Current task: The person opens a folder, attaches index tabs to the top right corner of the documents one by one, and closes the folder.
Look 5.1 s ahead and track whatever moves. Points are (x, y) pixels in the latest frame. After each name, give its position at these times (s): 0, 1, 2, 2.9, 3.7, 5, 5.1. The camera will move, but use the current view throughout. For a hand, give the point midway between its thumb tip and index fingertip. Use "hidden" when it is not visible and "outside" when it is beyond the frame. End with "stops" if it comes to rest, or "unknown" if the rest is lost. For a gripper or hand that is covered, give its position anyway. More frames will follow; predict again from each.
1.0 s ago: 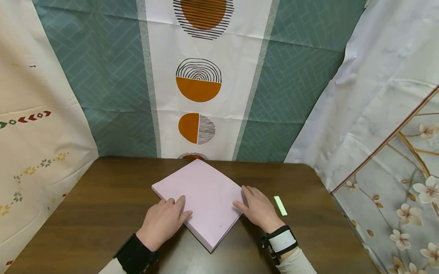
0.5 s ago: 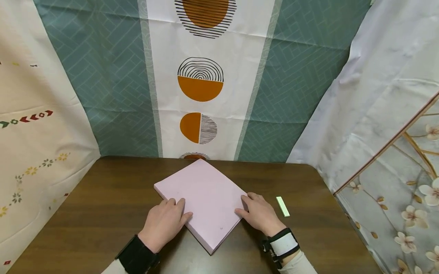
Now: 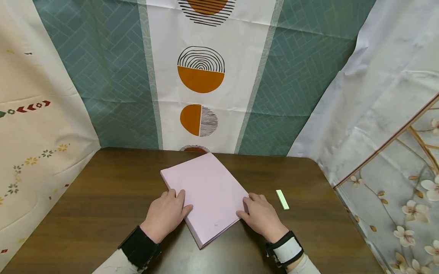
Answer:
pink folder with clipped documents: (205, 196) (209, 196) (209, 195) (211, 197) (211, 196) (214, 192) (212, 192)
left hand: (183, 203) (183, 198) (182, 195) (192, 201) (209, 227) (206, 220) (206, 218)
right hand: (239, 209) (238, 224) (240, 227) (238, 229) (239, 223) (244, 209) (246, 203)

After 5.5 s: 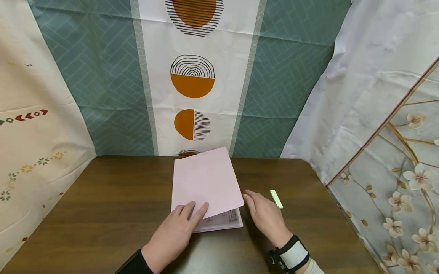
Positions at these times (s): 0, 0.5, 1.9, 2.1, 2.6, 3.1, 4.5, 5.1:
pink folder with clipped documents: (204, 189) (202, 187) (182, 186) (182, 186) (178, 187) (177, 188) (172, 192) (170, 191)
left hand: (196, 214) (193, 212) (156, 192) (158, 190) (168, 200) (181, 205) (185, 209) (185, 205)
right hand: (241, 197) (225, 217) (225, 222) (225, 222) (224, 222) (224, 216) stops

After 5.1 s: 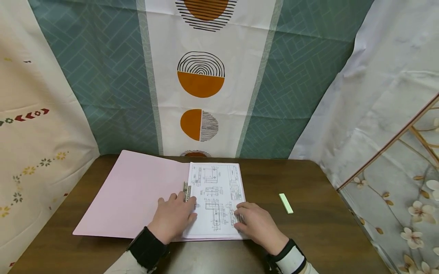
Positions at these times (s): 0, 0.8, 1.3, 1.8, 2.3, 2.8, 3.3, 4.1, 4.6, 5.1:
light green index tab pad: (286, 203) (286, 203) (286, 203) (286, 203) (286, 203) (285, 202) (285, 201) (283, 200) (267, 194) (247, 192)
left hand: (192, 209) (195, 203) (198, 197) (198, 198) (198, 197) (198, 199) (199, 200) (199, 200) (202, 199) (207, 199)
right hand: (233, 222) (232, 215) (251, 200) (274, 196) (282, 196) (285, 202) (287, 207) (287, 207) (271, 199) (249, 197)

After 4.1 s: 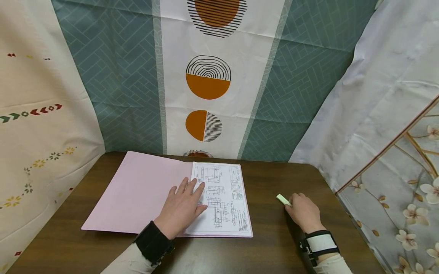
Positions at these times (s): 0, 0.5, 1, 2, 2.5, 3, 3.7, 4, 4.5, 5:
light green index tab pad: (283, 200) (268, 193) (249, 191) (224, 195) (223, 196) (222, 196) (220, 195) (219, 195) (220, 196) (222, 197)
left hand: (202, 197) (205, 196) (210, 196) (216, 200) stops
right hand: (287, 207) (271, 198) (251, 196) (224, 200) (222, 201) (221, 202) (220, 201) stops

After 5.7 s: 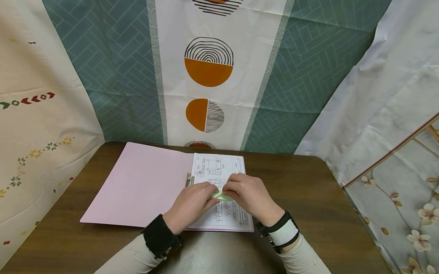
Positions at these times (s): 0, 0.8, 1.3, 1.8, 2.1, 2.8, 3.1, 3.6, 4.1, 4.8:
light green index tab pad: (221, 196) (221, 200) (218, 204) (217, 220) (221, 228) (221, 237) stops
single light green index tab: hidden (222, 191) (229, 188) (232, 186) (233, 186) (233, 186) (233, 187) (232, 186) (236, 187) (240, 181)
left hand: (216, 200) (215, 202) (212, 207) (210, 224) (212, 233) (213, 241) (212, 241) (213, 233) (208, 198) (205, 201)
right hand: (222, 194) (226, 191) (234, 188) (237, 187) (237, 187) (237, 187) (237, 187) (237, 187) (240, 189) (244, 182)

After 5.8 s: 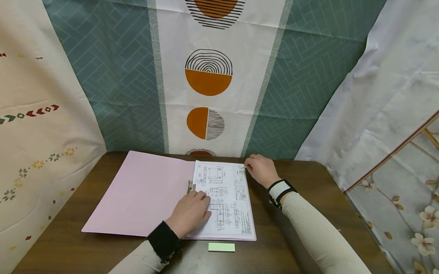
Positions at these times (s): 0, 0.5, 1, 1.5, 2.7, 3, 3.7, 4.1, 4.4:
left hand: (207, 207) (207, 207) (208, 206) (207, 207) (223, 192) (233, 184) (239, 178) stops

